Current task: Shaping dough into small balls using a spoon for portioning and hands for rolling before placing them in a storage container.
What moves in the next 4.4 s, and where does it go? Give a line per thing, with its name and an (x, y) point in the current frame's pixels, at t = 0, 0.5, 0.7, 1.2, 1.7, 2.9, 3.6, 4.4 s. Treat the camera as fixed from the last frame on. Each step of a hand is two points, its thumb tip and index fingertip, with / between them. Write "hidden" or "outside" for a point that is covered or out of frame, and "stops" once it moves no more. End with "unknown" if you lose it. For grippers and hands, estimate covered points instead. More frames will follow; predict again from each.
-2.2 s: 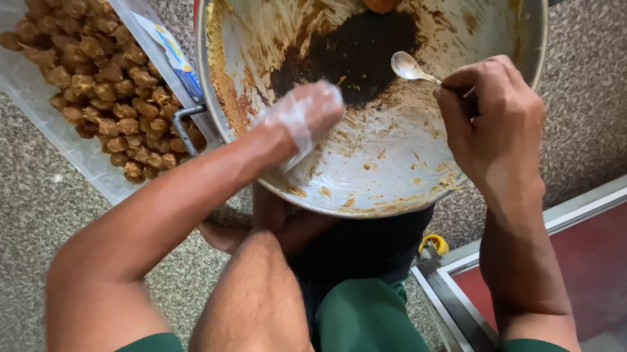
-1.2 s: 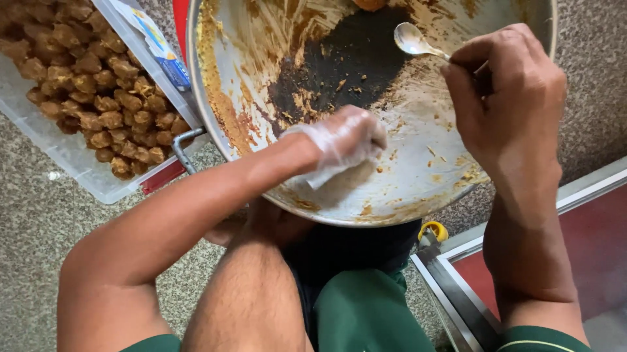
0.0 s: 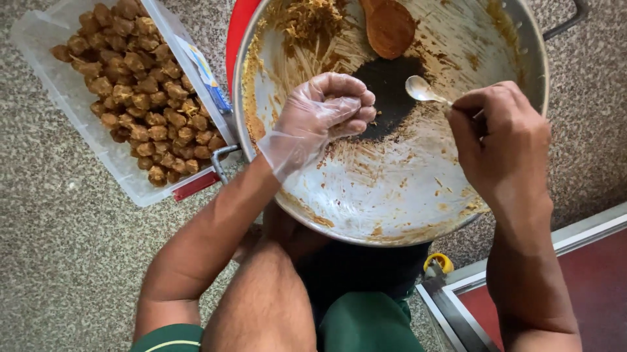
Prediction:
small metal spoon: (432, 96) (413, 102) (411, 105) (409, 106) (407, 106) (404, 112) (403, 115) (393, 119)
brown dough ball: (342, 131) (318, 106) (314, 106) (304, 105) hidden (292, 115) (287, 96) (288, 103)
left hand: (357, 102)/(360, 88) (308, 56)/(334, 119) (326, 81)/(332, 64) (305, 73)/(334, 85) (297, 72)/(298, 103) (287, 67)/(301, 109) (315, 100)/(312, 70) (316, 112)/(303, 92)
right hand: (455, 110)/(464, 106) (437, 115)/(444, 114) (436, 117)/(442, 112) (434, 120)/(440, 116) (432, 118)/(439, 118) (427, 125)/(435, 121) (424, 127)/(433, 123) (416, 132)/(424, 126)

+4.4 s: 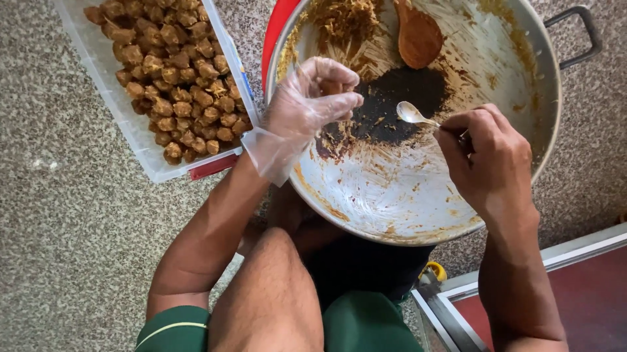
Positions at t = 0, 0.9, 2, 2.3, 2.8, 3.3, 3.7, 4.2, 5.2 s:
small metal spoon: (422, 119) (394, 125) (337, 31) (346, 63) (365, 130) (377, 131) (380, 126) (406, 110) (397, 132)
brown dough ball: hidden hidden hidden hidden (344, 114) (350, 102) (360, 109) (345, 105) hidden
left hand: (357, 101)/(348, 80) (153, 95)/(186, 86) (252, 148)/(258, 117) (245, 153)/(252, 121) (358, 123)/(355, 107) (358, 107)/(356, 89) (363, 118)/(369, 99) (348, 79)/(355, 85) (354, 112)/(345, 98)
right hand: (443, 133)/(451, 128) (416, 131)/(424, 127) (358, 50)/(356, 43) (354, 58)/(346, 69) (376, 145)/(377, 137) (396, 141)/(396, 141) (398, 132)/(401, 136) (419, 121)/(426, 123) (415, 137)/(420, 143)

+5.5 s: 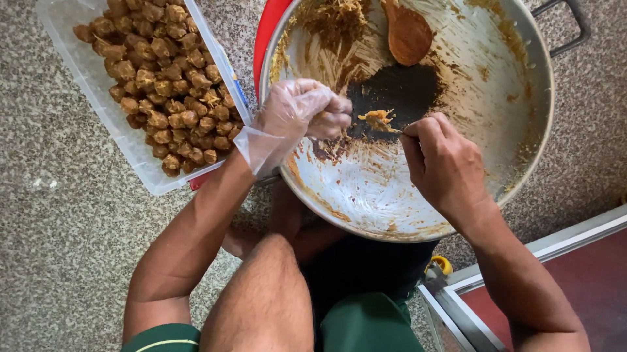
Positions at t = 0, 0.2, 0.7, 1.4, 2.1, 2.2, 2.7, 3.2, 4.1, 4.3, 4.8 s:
small metal spoon: (391, 129) (390, 129) (389, 132) (380, 133) (368, 125) (360, 122) (344, 109) (359, 26) (338, 106) (351, 138) (375, 116)
brown dough ball: hidden hidden hidden hidden hidden hidden hidden hidden (324, 102) (329, 121) (315, 102)
left hand: (333, 100)/(335, 107) (338, 89)/(342, 94) (338, 102)/(321, 97) (231, 37)/(277, 75) (56, 65)/(97, 66) (54, 59)/(75, 60) (131, 24)/(107, 13) (168, 52)/(164, 43) (304, 121)/(296, 72) (347, 134)/(354, 103) (339, 99)/(336, 97)
right hand: (407, 133)/(413, 137) (407, 134)/(412, 137) (406, 135)/(413, 138) (398, 137)/(407, 137) (385, 126)/(394, 122) (378, 124)/(389, 120) (360, 112)/(370, 107) (369, 54)/(366, 41) (363, 122)/(360, 122) (363, 146)/(358, 141) (395, 136)/(390, 131)

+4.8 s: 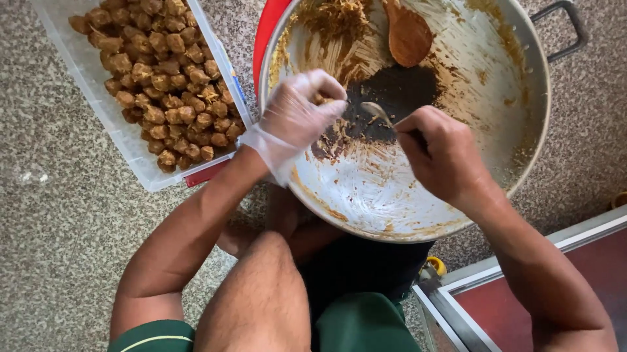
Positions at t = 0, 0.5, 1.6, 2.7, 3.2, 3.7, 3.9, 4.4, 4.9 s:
small metal spoon: (382, 115) (386, 121) (379, 126) (372, 126) (366, 117) (370, 38) (371, 29) (363, 30) (361, 63)
brown dough ball: (322, 99) (306, 111) hidden (117, 93) hidden hidden hidden hidden hidden
left hand: (347, 97)/(345, 94) (321, 83)/(332, 87) (310, 62)/(303, 88) (117, 43)/(143, 56) (104, 43)/(126, 37) (201, 139)/(214, 95) (224, 150)/(227, 102) (227, 150)/(229, 105) (224, 144)/(233, 106)
right hand: (402, 136)/(397, 131) (405, 140)/(407, 140) (397, 145)/(398, 145) (392, 143)/(391, 141) (386, 134)/(386, 131) (393, 50)/(392, 40) (383, 38)/(390, 28) (388, 46)/(384, 32) (347, 91)/(346, 93)

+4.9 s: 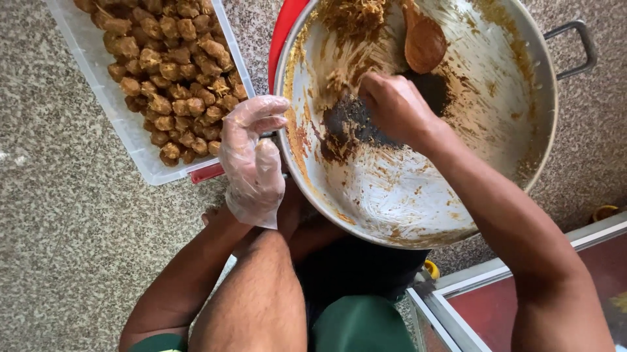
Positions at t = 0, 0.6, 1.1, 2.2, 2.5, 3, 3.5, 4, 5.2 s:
small metal spoon: (386, 68) (384, 120) (390, 130) (410, 132) (410, 134) (411, 134) (416, 84) (370, 40) (368, 74)
brown dough ball: hidden (350, 109) (359, 108) (344, 111) (340, 121) hidden hidden hidden hidden
left hand: (267, 142)/(272, 102) (356, 106)/(355, 106) (366, 127)/(374, 99) (341, 59)/(364, 121) (358, 83)/(363, 76) (356, 111)/(366, 105) (363, 92)/(372, 78) (336, 88)/(348, 83) (178, 47)/(176, 24)
right hand: (368, 95)/(366, 96) (406, 135)/(403, 135) (411, 139)/(417, 144) (428, 140)/(435, 146) (426, 143)/(434, 148) (429, 144)/(433, 148) (435, 108)/(433, 110) (396, 58)/(393, 44) (393, 87)/(387, 78)

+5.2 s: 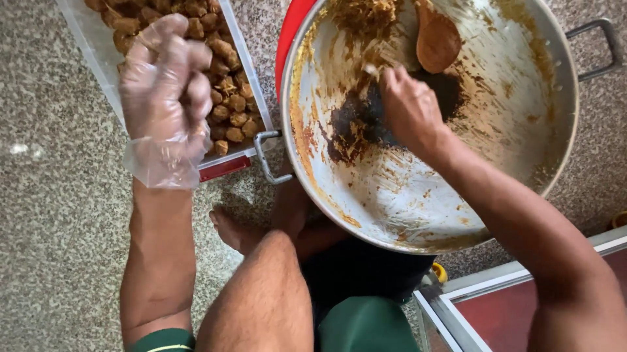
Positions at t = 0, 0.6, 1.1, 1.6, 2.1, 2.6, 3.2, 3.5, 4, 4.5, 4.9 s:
small metal spoon: (374, 72) (365, 68) (368, 66) (370, 60) (385, 119) (403, 140) (461, 201) (438, 218) (453, 197) (494, 125) (473, 149)
large metal pan: (429, 107) (429, 107) (429, 107) (429, 107) (429, 107) (429, 107) (429, 107) (430, 105) (434, 100) (444, 108) (444, 108)
brown dough ball: hidden hidden hidden (358, 48) (370, 101) (386, 116) (350, 106) (359, 108) (373, 113) hidden hidden
left hand: (175, 49)/(173, 25) (149, 46)/(173, 43) (144, 44)/(161, 48) (148, 60)/(143, 43) (355, 137)/(345, 54) (411, 123)/(411, 128) (360, 61)/(383, 72) (382, 81)/(388, 82) (400, 135)/(400, 98) (407, 85)/(385, 129) (406, 97)/(387, 123)
right hand: (400, 85)/(394, 77) (383, 73)/(376, 57) (385, 75)/(388, 81) (388, 76)/(385, 75) (398, 140)/(394, 142) (419, 155)/(409, 150) (481, 208)/(478, 216) (449, 218)/(453, 218) (464, 199)/(465, 203) (498, 152)/(502, 147) (478, 175)/(482, 167)

